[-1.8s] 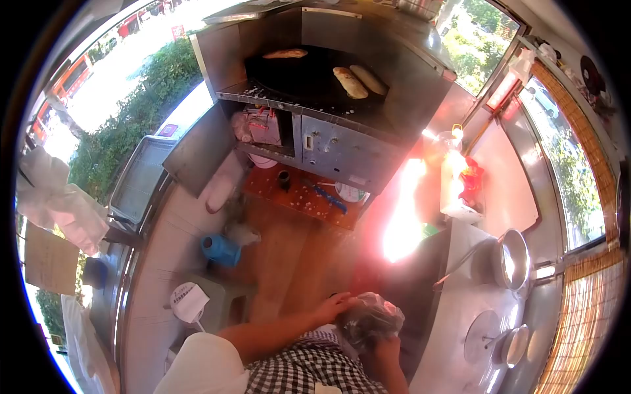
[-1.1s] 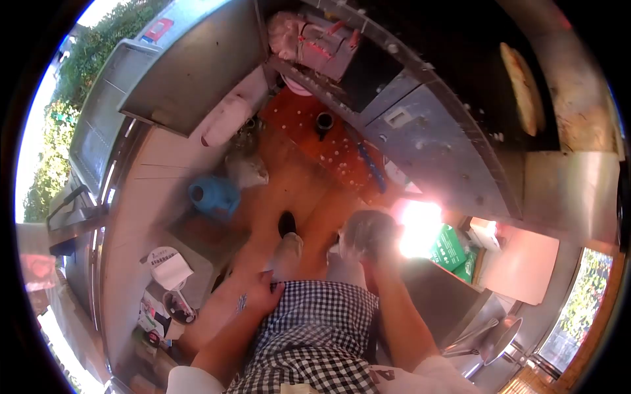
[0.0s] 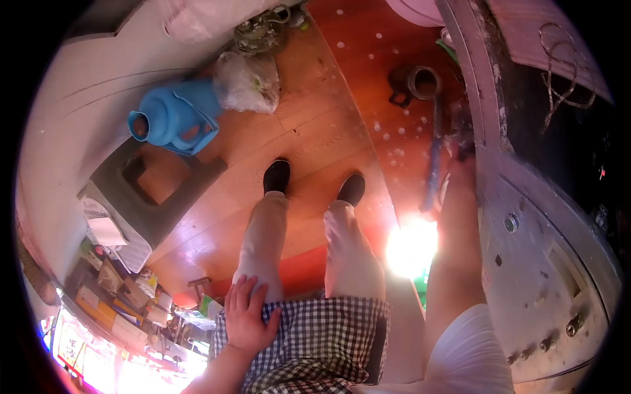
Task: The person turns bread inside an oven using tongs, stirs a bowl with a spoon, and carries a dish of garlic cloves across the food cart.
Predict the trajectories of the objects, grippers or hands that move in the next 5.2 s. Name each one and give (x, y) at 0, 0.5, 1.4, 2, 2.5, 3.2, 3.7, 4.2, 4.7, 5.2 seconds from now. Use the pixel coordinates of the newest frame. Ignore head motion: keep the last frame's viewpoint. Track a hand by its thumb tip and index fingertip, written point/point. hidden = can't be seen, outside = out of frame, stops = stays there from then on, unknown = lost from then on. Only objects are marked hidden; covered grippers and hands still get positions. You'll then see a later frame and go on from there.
left hand: (275, 310)/(265, 288) (265, 325)/(252, 303) (130, 360)/(118, 328) unknown
right hand: (469, 144)/(464, 137) (442, 195)/(444, 193) (388, 369)/(385, 353) outside/(372, 391) (331, 367)/(333, 359) outside outside unknown

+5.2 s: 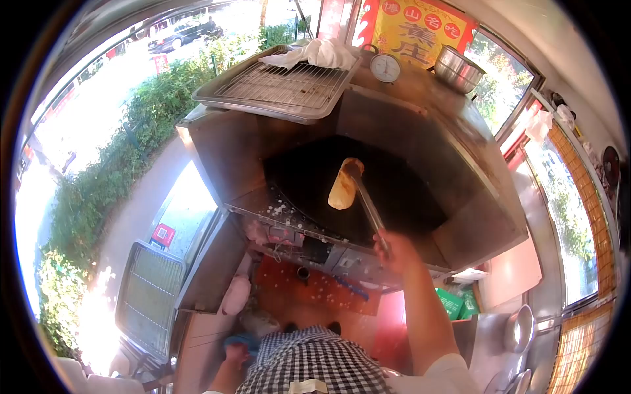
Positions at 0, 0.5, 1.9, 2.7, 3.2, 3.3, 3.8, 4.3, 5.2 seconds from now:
metal tongs: (368, 207) (379, 254) (429, 230) (401, 230) (395, 244) (394, 247) (400, 255) (394, 269) (394, 243)
long browned flatbread: (345, 183) (378, 195) (388, 186) (382, 196) (381, 203) (382, 203) (387, 204) (427, 194) (427, 194)
left hand: (246, 347)/(246, 348) (248, 338)/(249, 342) (259, 324)/(257, 327) (254, 330)/(255, 333) (256, 347)/(255, 350) (255, 345)/(255, 348) (258, 327)/(257, 331) (258, 330)/(258, 335) (262, 331)/(262, 332)
right hand: (383, 230)/(379, 240) (391, 293)/(385, 300) (433, 257)/(425, 265) (403, 256)/(396, 265) (394, 276)/(385, 282) (393, 278)/(385, 285) (397, 292)/(391, 298) (400, 312)/(393, 315) (397, 289)/(388, 289)

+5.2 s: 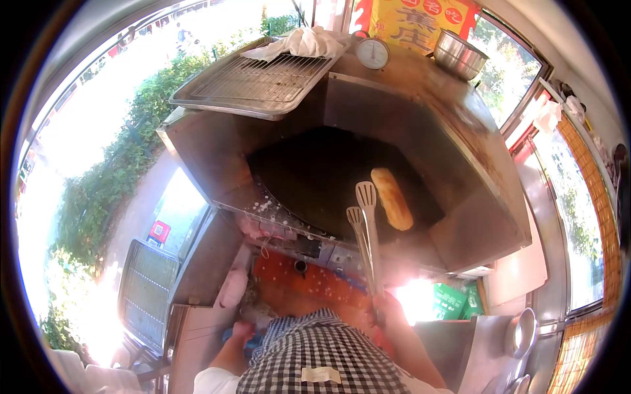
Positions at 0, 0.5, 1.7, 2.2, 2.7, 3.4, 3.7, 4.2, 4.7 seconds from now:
metal tongs: (371, 248) (375, 246) (386, 242) (394, 243) (396, 242) (411, 250) (418, 247) (428, 238) (424, 237)
left hand: (254, 326)/(253, 327) (254, 325)/(255, 328) (250, 353)/(248, 350) (244, 364)/(243, 360) (255, 358)/(252, 357) (261, 332)/(258, 329) (261, 336)/(260, 336) (270, 344)/(269, 346) (269, 344)/(267, 346)
right hand: (378, 295)/(370, 293) (381, 292)/(374, 292) (389, 288)/(382, 286) (394, 287)/(387, 289) (394, 285)/(391, 289) (409, 291)/(401, 297) (416, 293)/(408, 295) (428, 283)/(415, 284) (430, 283)/(416, 286)

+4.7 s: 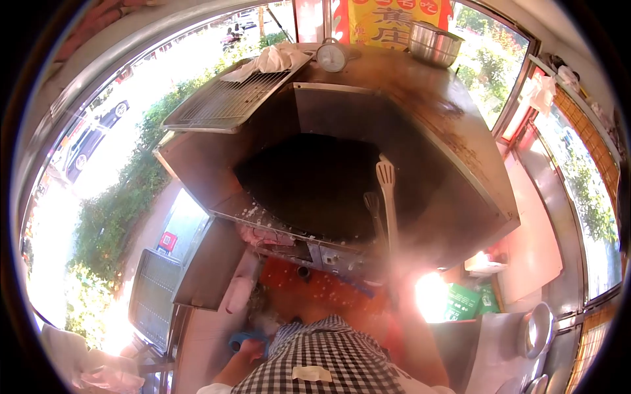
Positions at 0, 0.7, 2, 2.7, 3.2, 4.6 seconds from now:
metal tongs: (388, 227) (388, 240) (365, 233) (361, 242) (364, 242) (349, 248)
left hand: (264, 343)/(263, 345) (263, 317)/(261, 318) (255, 337)/(254, 338) (259, 327)/(258, 333) stops
right hand: (397, 275)/(385, 279) (389, 284)/(376, 288) (370, 276)/(362, 282) (367, 279)/(360, 284) (367, 276)/(360, 281) (358, 282)/(353, 287)

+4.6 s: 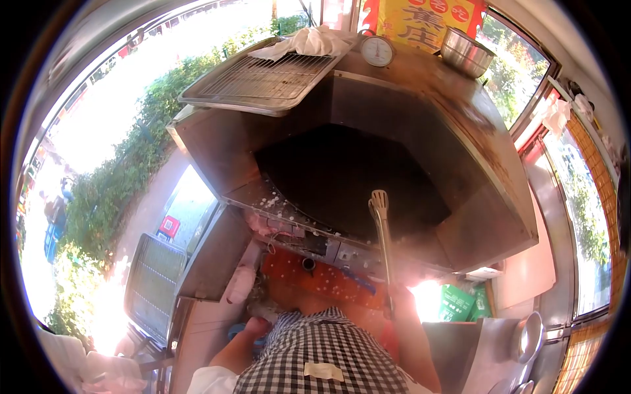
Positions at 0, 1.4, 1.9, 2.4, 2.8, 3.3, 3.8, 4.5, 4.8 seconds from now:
metal tongs: (385, 251) (390, 250) (386, 249) (393, 249) (383, 245) (364, 233) (346, 188) (330, 158) (332, 167)
long pale flatbread: hidden hidden hidden hidden hidden (322, 129) (322, 129) (322, 129) (311, 137)
left hand: (270, 325)/(269, 329) (274, 327)/(270, 332) (271, 330)/(269, 333) (270, 326)/(269, 325) (268, 328)/(265, 326) (266, 330)/(265, 332) (261, 332)/(260, 335) (256, 344)/(256, 348) (258, 337)/(257, 341)
right hand: (392, 285)/(386, 290) (395, 291)/(387, 297) (392, 292)/(385, 296) (398, 290)/(390, 294) (391, 285)/(385, 289) (377, 265)/(371, 270) (362, 211)/(360, 223) (335, 162)/(335, 173) (346, 185)/(345, 194)

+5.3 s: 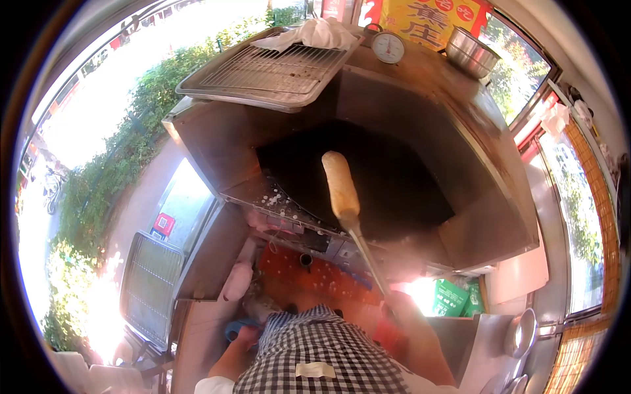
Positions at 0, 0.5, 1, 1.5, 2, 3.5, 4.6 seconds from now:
metal tongs: (367, 256) (365, 255) (369, 250) (391, 258) (389, 263) (382, 230) (352, 177)
long pale flatbread: (340, 185) (346, 198) (353, 192) (362, 193) (375, 198) (408, 198) (408, 198)
long blistered flatbread: hidden hidden hidden hidden (328, 126) (328, 126) (295, 145)
left hand: (262, 332)/(260, 334) (264, 315)/(263, 320) (257, 328)/(254, 331) (261, 318)/(258, 323) (267, 316)/(264, 320) (267, 325)/(265, 325) (263, 340)/(261, 342)
right hand: (389, 296)/(385, 301) (375, 289)/(371, 296) (377, 289)/(371, 292) (393, 299)/(387, 302) (396, 304)/(393, 313) (392, 270)/(385, 278) (365, 197)/(364, 206)

